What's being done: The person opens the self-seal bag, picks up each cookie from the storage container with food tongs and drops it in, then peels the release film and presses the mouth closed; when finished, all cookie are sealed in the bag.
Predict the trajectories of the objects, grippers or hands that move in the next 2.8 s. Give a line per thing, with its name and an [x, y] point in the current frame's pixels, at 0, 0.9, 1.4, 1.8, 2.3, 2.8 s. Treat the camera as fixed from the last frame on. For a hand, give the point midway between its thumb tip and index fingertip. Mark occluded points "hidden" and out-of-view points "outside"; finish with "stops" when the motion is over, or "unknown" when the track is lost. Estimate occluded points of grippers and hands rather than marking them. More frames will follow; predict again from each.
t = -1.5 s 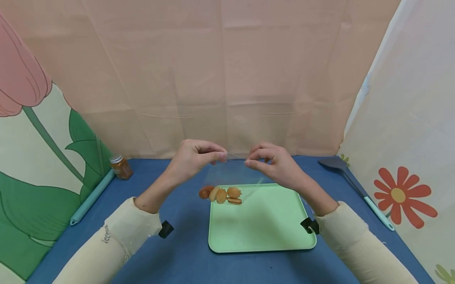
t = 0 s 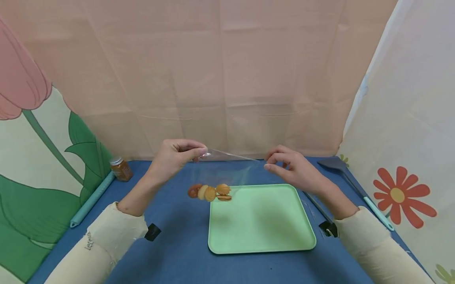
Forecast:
clear self-seal bag with cookies: [222, 176] [204, 181] [191, 186] [179, 203] [164, 230] hidden
left hand: [205, 151] [187, 157] [164, 164] [144, 187] [140, 203] unknown
right hand: [263, 171] [232, 175] [217, 175] [203, 195] [189, 214] unknown

